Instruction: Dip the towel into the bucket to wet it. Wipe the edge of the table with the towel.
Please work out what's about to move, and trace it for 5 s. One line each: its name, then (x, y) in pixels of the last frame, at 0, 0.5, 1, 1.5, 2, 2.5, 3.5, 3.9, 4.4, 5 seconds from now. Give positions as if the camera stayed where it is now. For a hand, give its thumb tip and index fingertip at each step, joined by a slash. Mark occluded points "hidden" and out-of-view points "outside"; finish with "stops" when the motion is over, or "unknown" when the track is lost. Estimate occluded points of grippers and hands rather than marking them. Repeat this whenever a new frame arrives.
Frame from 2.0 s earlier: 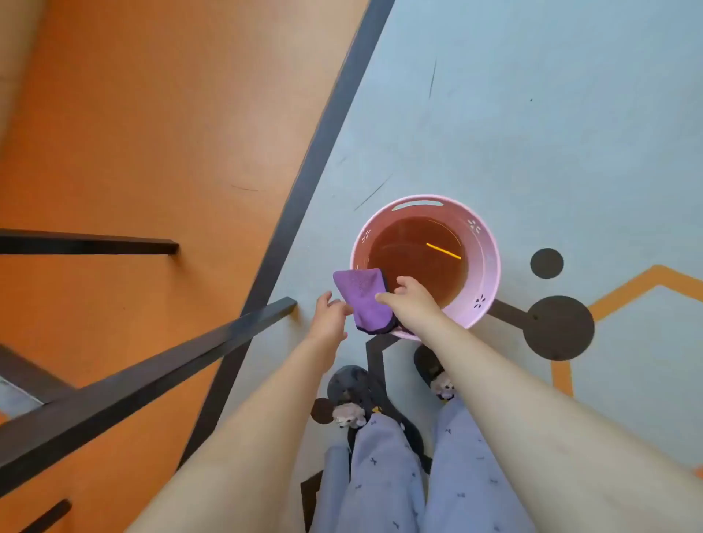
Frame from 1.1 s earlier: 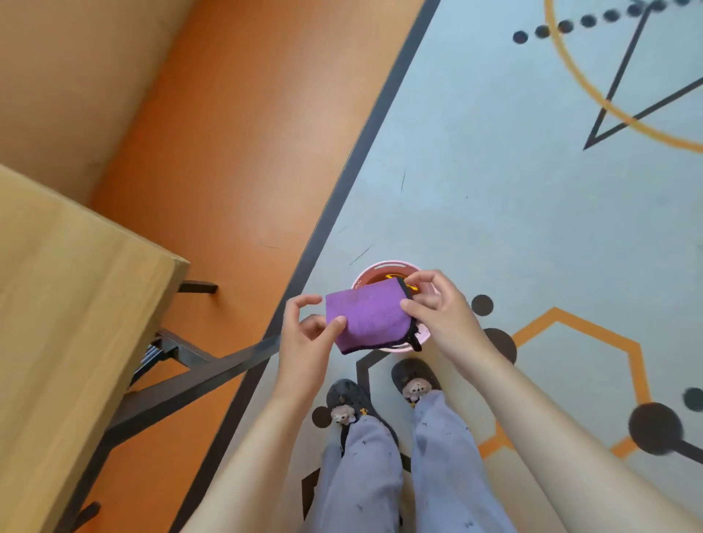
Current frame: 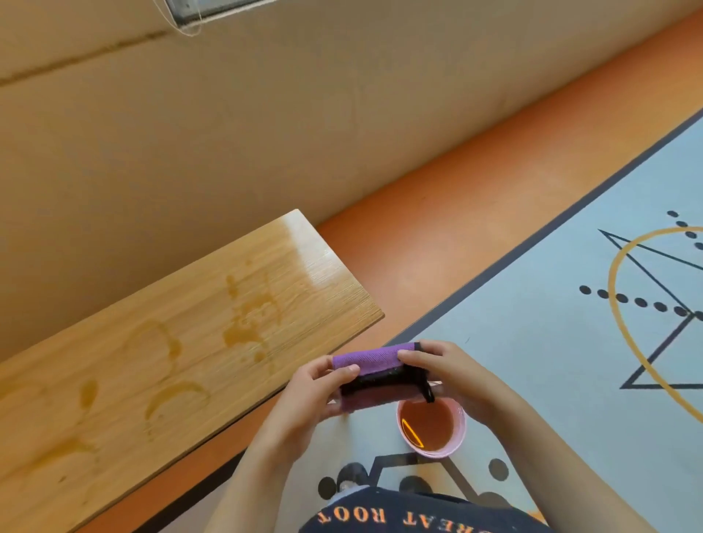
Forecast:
purple towel with black trim: (378, 371) (368, 355) (367, 345) (390, 364) (399, 337) (394, 310) (364, 274) (379, 291) (362, 271) (344, 250)
left hand: (358, 370)/(364, 365) (359, 352)/(342, 366) (360, 349)/(356, 341) (380, 373)/(388, 363) (336, 359)/(324, 332) (326, 308)/(312, 288) stops
right hand: (394, 356)/(390, 361) (369, 353)/(394, 354) (369, 334)/(373, 346) (379, 348)/(375, 355) (393, 331)/(397, 330) (393, 308)/(393, 301) (361, 276)/(359, 273) (375, 293)/(374, 291) (358, 272)/(355, 270) (340, 250)/(336, 252)

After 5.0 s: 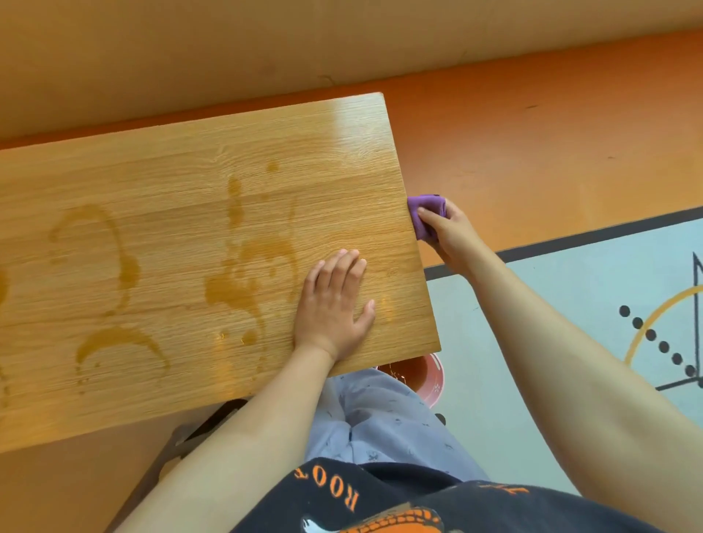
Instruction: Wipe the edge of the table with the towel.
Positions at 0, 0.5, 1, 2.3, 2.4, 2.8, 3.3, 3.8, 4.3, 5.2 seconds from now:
purple towel with black trim: (426, 215) (443, 288) (416, 171) (403, 114) (408, 139) (438, 266) (454, 375) (377, 381) (409, 378) (454, 359)
left hand: (370, 301)/(357, 261) (369, 301)/(356, 262) (369, 302)/(357, 263) (369, 300)/(356, 263) (368, 300)/(356, 262) (370, 302)/(357, 263) (375, 333)/(373, 291) (322, 376)/(344, 348) stops
right hand: (420, 215)/(412, 209) (435, 289)/(432, 282) (408, 173)/(406, 170) (395, 117)/(393, 110) (401, 141)/(399, 135) (430, 265)/(426, 258) (450, 367)/(455, 366) (379, 375)/(381, 377) (410, 370)/(418, 373) (453, 350)/(461, 357)

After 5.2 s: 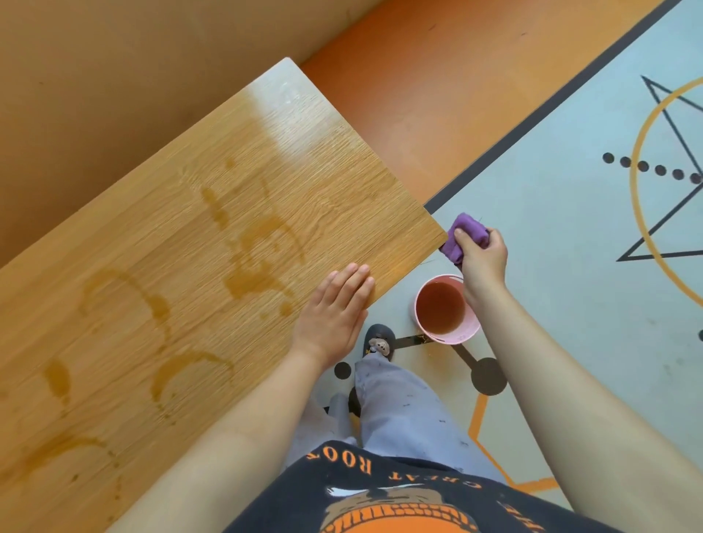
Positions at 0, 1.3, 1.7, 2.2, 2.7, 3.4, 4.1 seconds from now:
purple towel with black trim: (464, 237) (396, 303) (306, 384) (324, 365) (274, 408) (271, 408) (280, 401)
left hand: (362, 307)/(365, 276) (284, 379)/(285, 343) (283, 380)/(286, 346) (251, 414)/(251, 377) (211, 441)/(213, 409) (211, 438)/(211, 409) (111, 518)/(115, 481)
right hand: (459, 231)/(468, 232) (389, 297)/(400, 297) (295, 378)/(303, 377) (316, 358)/(326, 358) (263, 404)/(275, 399) (262, 404)/(270, 403) (272, 394)/(281, 394)

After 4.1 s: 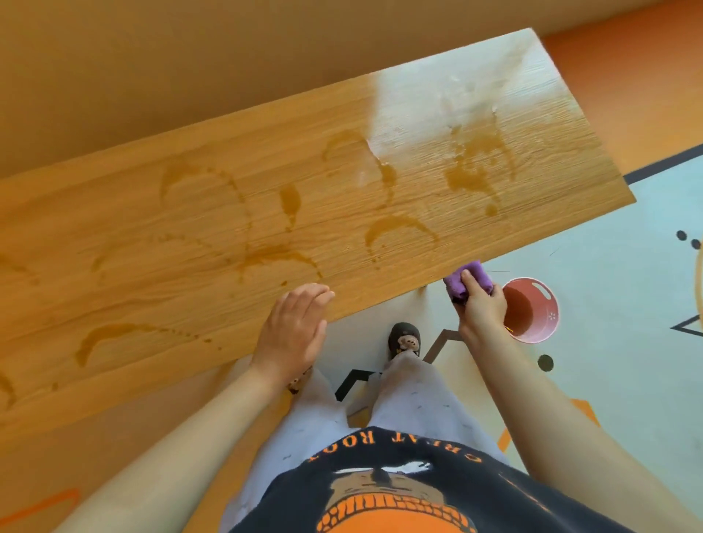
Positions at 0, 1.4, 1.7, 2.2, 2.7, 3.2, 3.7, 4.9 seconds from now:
purple towel with black trim: (468, 281) (387, 312) (401, 305) (257, 364) (308, 344) (206, 381) (205, 386) (8, 468)
left hand: (320, 321)/(328, 293) (266, 335)/(267, 310) (267, 335)/(268, 311) (141, 384)/(153, 361) (144, 389)/(152, 360) (144, 387)/(152, 358) (61, 431)/(51, 393) outside
right hand: (463, 274)/(470, 276) (381, 305)/(391, 309) (395, 295)/(402, 304) (250, 355)/(258, 364) (300, 335)/(313, 337) (198, 378)/(206, 380) (199, 380)/(202, 379) (0, 465)/(15, 456)

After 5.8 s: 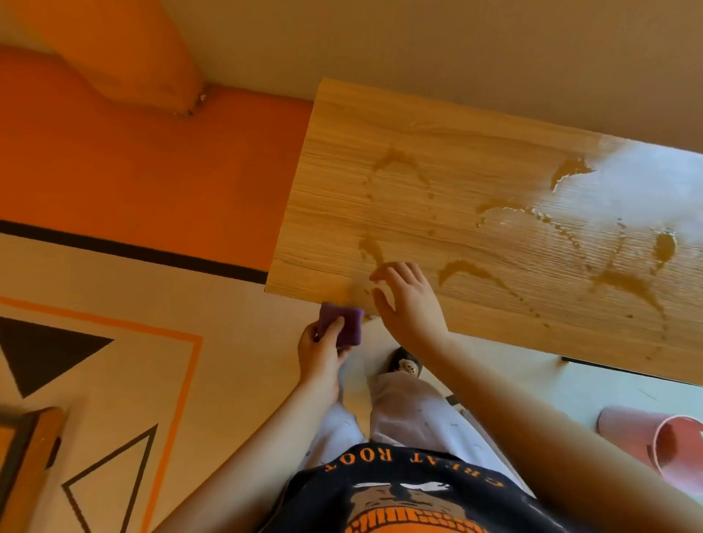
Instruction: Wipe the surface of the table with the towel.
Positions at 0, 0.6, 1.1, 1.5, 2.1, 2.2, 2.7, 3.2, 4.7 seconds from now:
purple towel with black trim: (341, 324) (296, 317) (268, 309) (259, 304) (257, 279) (258, 265) (258, 266) (268, 224) (299, 109)
left hand: (341, 321)/(337, 318) (296, 310)/(296, 311) (272, 301)/(268, 298) (265, 298)/(258, 290) (265, 279)/(260, 268) (268, 265)/(263, 253) (268, 264)/(262, 255) (280, 222)/(275, 212) (308, 108)/(301, 102)
right hand: (377, 290)/(375, 279) (326, 285)/(329, 267) (323, 285)/(326, 264) (308, 246)/(319, 231) (298, 198)/(313, 178) (298, 199)/(313, 179) (294, 200)/(312, 178) (293, 202)/(314, 181) (338, 103)/(357, 83)

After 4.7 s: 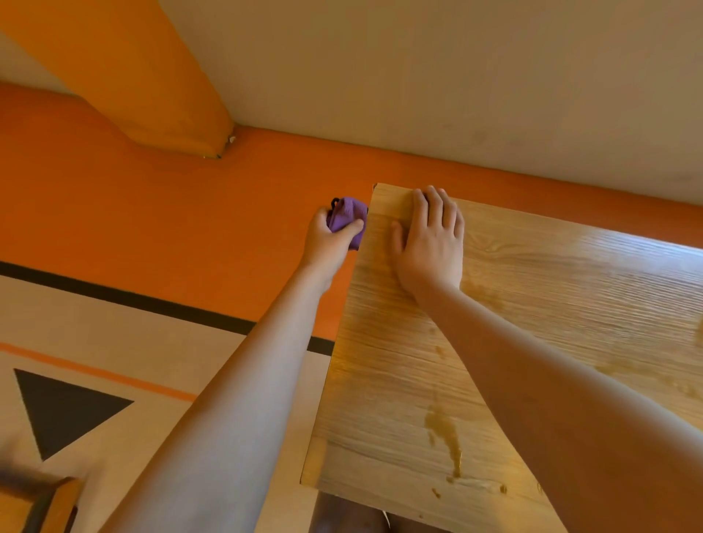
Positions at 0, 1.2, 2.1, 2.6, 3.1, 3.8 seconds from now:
purple towel with black trim: (348, 221) (373, 218) (422, 165) (414, 176) (397, 170) (491, 189)
left hand: (360, 221)/(351, 212) (384, 230)/(369, 216) (402, 243)/(385, 221) stops
right hand: (401, 220)/(423, 190) (393, 238)/(384, 229) (431, 163)/(430, 152) (408, 174)/(404, 170) (391, 172)/(386, 168) (480, 190)/(474, 181)

